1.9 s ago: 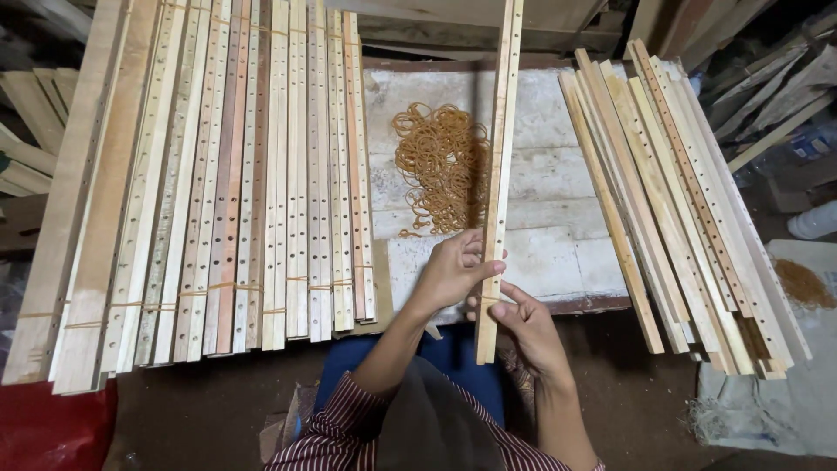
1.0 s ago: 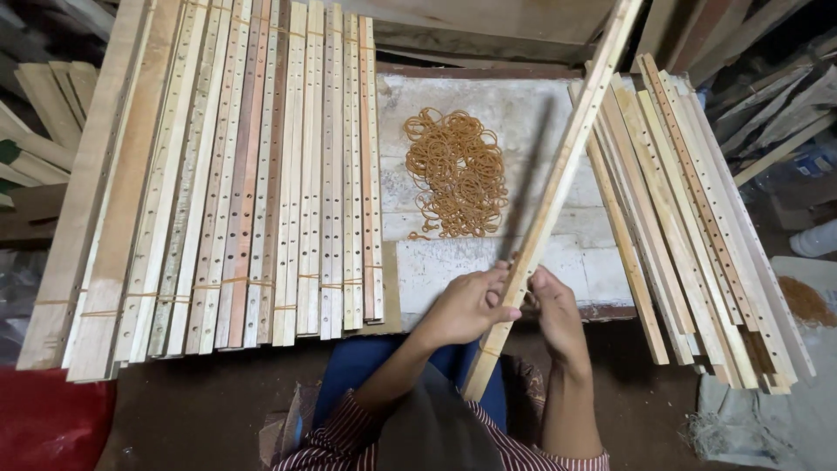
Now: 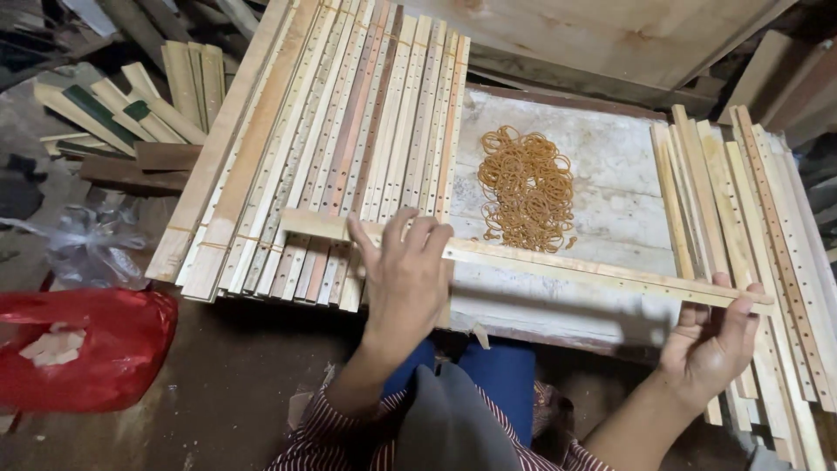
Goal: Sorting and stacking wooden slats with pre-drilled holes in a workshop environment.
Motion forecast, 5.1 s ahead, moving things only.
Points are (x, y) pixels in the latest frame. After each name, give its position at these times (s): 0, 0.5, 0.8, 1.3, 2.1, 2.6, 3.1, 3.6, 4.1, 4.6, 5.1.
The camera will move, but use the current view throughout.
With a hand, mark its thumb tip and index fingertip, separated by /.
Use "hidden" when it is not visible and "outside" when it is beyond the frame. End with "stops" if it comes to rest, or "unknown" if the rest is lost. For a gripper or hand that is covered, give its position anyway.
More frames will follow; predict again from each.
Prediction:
banded pair of pale drilled slats: (523, 262) (335, 219) (311, 225) (298, 229) (300, 228) (303, 225) (307, 226) (325, 226) (324, 229) (449, 125) (569, 169)
orange rubber band: hidden hidden hidden hidden (546, 207) (563, 220) (567, 247) (493, 317) (534, 290) (549, 277) (545, 307)
left hand: (445, 257)/(452, 234) (264, 216)/(277, 197) (437, 228)/(446, 209) (498, 278)/(486, 258) (502, 263)/(498, 242) (503, 263)/(500, 240) (503, 260)/(501, 239) (519, 258)/(532, 236) (518, 287)/(530, 276) (543, 281)/(503, 228) (562, 288)/(557, 257)
right hand: (744, 298)/(751, 286) (563, 250)/(564, 240) (540, 255)/(542, 243) (567, 234)/(560, 230) (551, 200)/(550, 203) (566, 210)/(568, 209) (580, 252)/(585, 254) (521, 324)/(469, 342) (570, 297)/(549, 278) (574, 307)/(568, 291) (547, 311)/(550, 294)

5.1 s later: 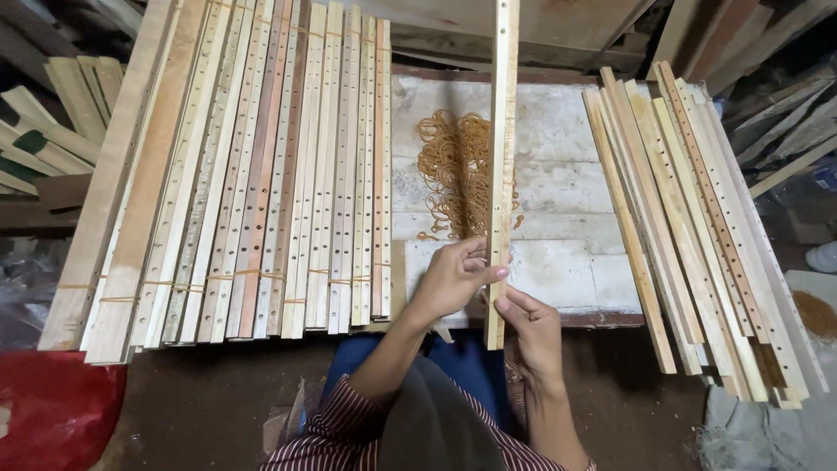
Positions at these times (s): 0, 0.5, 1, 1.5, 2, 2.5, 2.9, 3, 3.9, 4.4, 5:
banded pair of pale drilled slats: (504, 150) (512, 156) (494, 172) (417, 168) (339, 165) (314, 156) (312, 156) (313, 156) (305, 158) stops
yellowish wooden slat: (626, 226) (626, 226) (626, 226) (626, 226) (626, 226) (626, 226) (626, 226) (626, 226) (626, 226) (623, 214) (568, 208)
orange rubber band: (497, 296) (496, 311) (495, 318) hidden hidden hidden hidden hidden hidden hidden hidden
left hand: (508, 277)/(501, 244) (509, 292)/(504, 267) (507, 286)/(498, 276) (435, 276)/(432, 266) (332, 285)/(329, 262) (292, 295)/(277, 268) (297, 299)/(278, 271) (310, 297)/(283, 268) (568, 342)/(568, 324) (600, 348)/(596, 337) (540, 314)/(551, 284)
right hand: (500, 299)/(502, 281) (485, 312)/(481, 304) (489, 309)/(472, 327) (422, 311)/(431, 278) (339, 274)/(341, 276) (292, 274)/(315, 233) (290, 271)/(308, 227) (286, 280)/(306, 226) (630, 324)/(636, 314) (640, 317)/(657, 304) (543, 307)/(556, 290)

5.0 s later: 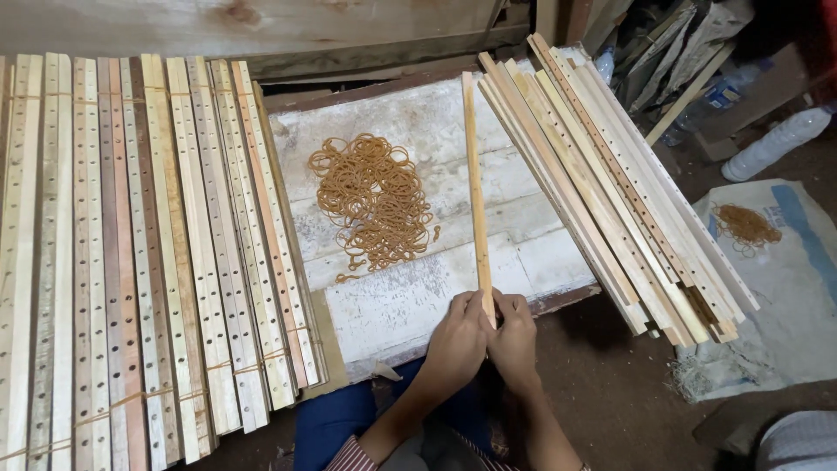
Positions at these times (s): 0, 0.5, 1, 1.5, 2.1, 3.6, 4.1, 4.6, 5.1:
yellowish wooden slat: (479, 209) (466, 209) (467, 214) (465, 215) (465, 207) (343, 276) (209, 316) (174, 338) (161, 355)
pinkish wooden slat: (557, 177) (557, 177) (554, 169) (500, 189) (473, 204) (349, 284) (219, 322) (179, 347) (164, 365)
left hand: (479, 325)/(482, 291) (494, 329)/(487, 294) (494, 330)/(481, 294) (475, 322)/(471, 282) (468, 320)/(465, 281) (111, 406)/(85, 385) outside (307, 332)/(309, 309) (391, 305)/(375, 280)
right hand: (484, 312)/(492, 291) (593, 270)/(604, 260) (594, 261)/(613, 256) (511, 295)/(519, 288) (476, 303)/(492, 289) (502, 216)/(509, 194) (428, 232)/(437, 215) (423, 249)/(435, 232) (434, 273)/(438, 258)

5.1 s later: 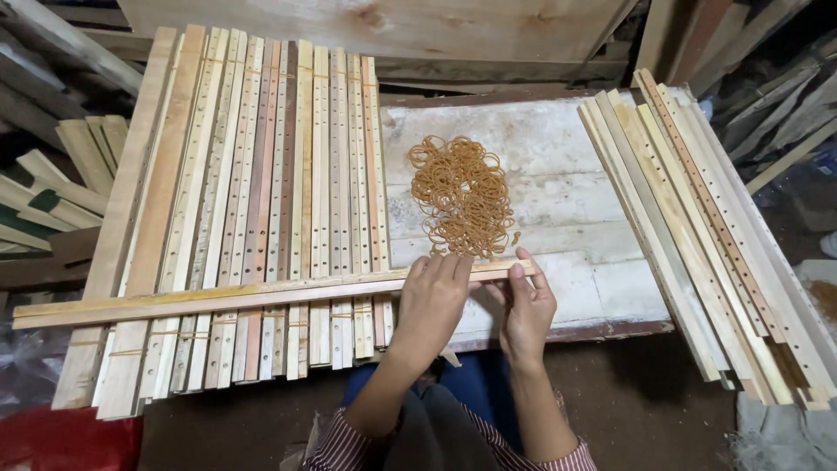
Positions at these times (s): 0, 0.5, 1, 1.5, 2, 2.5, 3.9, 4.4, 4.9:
yellowish wooden slat: (275, 288) (277, 288) (276, 288) (279, 292) (292, 290) (290, 293) (408, 170) (474, 192) (473, 197)
pinkish wooden slat: (275, 297) (277, 299) (276, 299) (279, 301) (293, 300) (290, 303) (399, 174) (465, 193) (465, 198)
orange rubber band: hidden (507, 218) (518, 233) (516, 275) (506, 299) (508, 291) (469, 312) (476, 333) (474, 343)
left hand: (479, 288)/(469, 262) (481, 289)/(471, 268) (479, 290)/(473, 268) (482, 291)/(479, 269) (470, 284)/(497, 266) (484, 300)/(496, 289) (465, 270)/(456, 249) (487, 299)/(479, 265) (486, 307)/(480, 271)
right hand: (517, 270)/(521, 258) (502, 214)/(507, 215) (521, 221)/(527, 222) (535, 289)/(530, 253) (526, 328)/(508, 382) (541, 292)/(520, 281) (474, 338)/(480, 311) (482, 327)/(486, 311) (465, 340)/(456, 335)

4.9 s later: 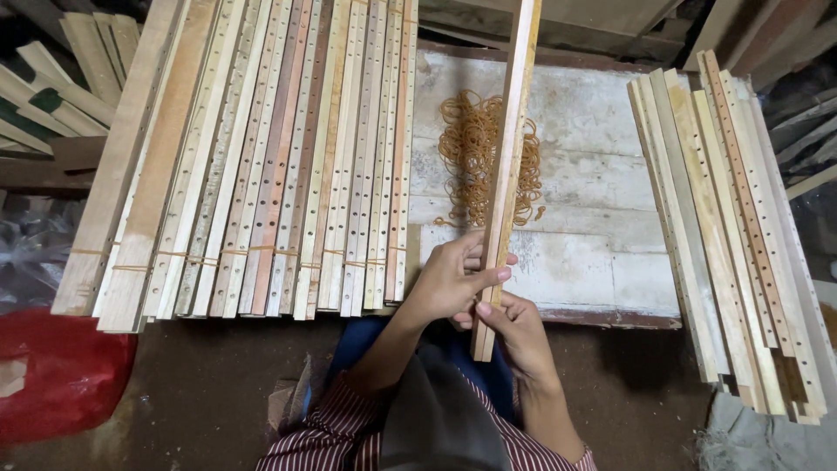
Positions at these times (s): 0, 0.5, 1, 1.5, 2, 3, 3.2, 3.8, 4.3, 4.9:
yellowish wooden slat: (514, 157) (518, 162) (666, 182) (564, 257) (364, 215) (264, 230) (261, 233) (262, 233) (256, 232) (262, 236)
pinkish wooden slat: (505, 157) (509, 162) (662, 173) (564, 247) (362, 205) (263, 220) stops
orange rubber band: (488, 309) (485, 316) (389, 287) (272, 251) (126, 207) (72, 203) (67, 202) stops
orange rubber band: hidden hidden hidden hidden hidden hidden hidden (535, 197) (534, 209) (506, 238)
left hand: (510, 274)/(507, 237) (510, 284)/(508, 247) (521, 310)/(522, 258) (409, 272)/(460, 238) (213, 246)/(252, 198) (515, 284)/(492, 292) (500, 271)/(476, 230) (492, 274)/(478, 246) (494, 273)/(481, 246) (500, 283)/(487, 255)
right hand: (478, 305)/(468, 299) (482, 311)/(476, 320) (551, 258)/(558, 239) (688, 248)/(684, 232) (606, 208)/(614, 195) (513, 242)/(519, 230) (521, 253)/(521, 240) (531, 195)/(537, 191) (535, 200)/(534, 205) (526, 227)/(517, 243)

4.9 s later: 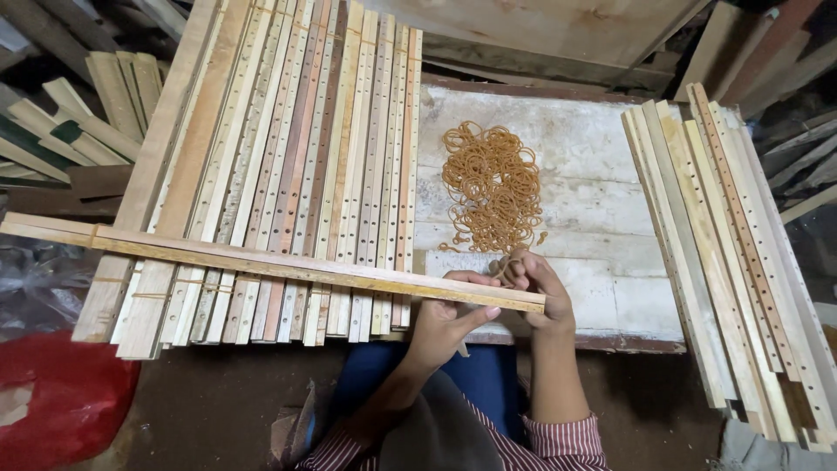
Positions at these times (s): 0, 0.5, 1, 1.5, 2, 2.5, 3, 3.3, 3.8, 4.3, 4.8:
yellowish wooden slat: (272, 268) (276, 267) (288, 269) (292, 265) (370, 165) (496, 186) (488, 187) (453, 187) (368, 179) (347, 177) (353, 175)
pinkish wooden slat: (272, 258) (276, 257) (288, 258) (293, 255) (376, 157) (505, 186) (496, 187) (462, 187) (376, 179) (355, 177) (362, 175)
orange rubber band: (94, 235) (94, 236) (108, 245) (116, 228) hidden hidden hidden (448, 33) (359, 41) (345, 37) (358, 37)
orange rubber band: (506, 266) (534, 271) (512, 289) (526, 302) (511, 295) (504, 339) (497, 347) (464, 341) hidden hidden hidden
left hand: (502, 311)/(488, 284) (496, 306)/(483, 282) (500, 294)/(487, 270) (514, 311)/(504, 288) (514, 306)/(490, 245) (516, 314)/(514, 271) (505, 323)/(507, 279) (471, 309)/(449, 251) (379, 304)/(368, 269) (366, 332)/(343, 290) (373, 324)/(359, 286)
right hand: (526, 256)/(517, 270) (567, 265)/(545, 240) (478, 322)/(503, 309) (558, 314)/(538, 300) (538, 326)/(537, 313) (504, 324)/(500, 304) (492, 343)/(497, 313) (454, 338)/(475, 295) (377, 287)/(392, 252) (351, 274)/(363, 249) (360, 271)/(365, 240)

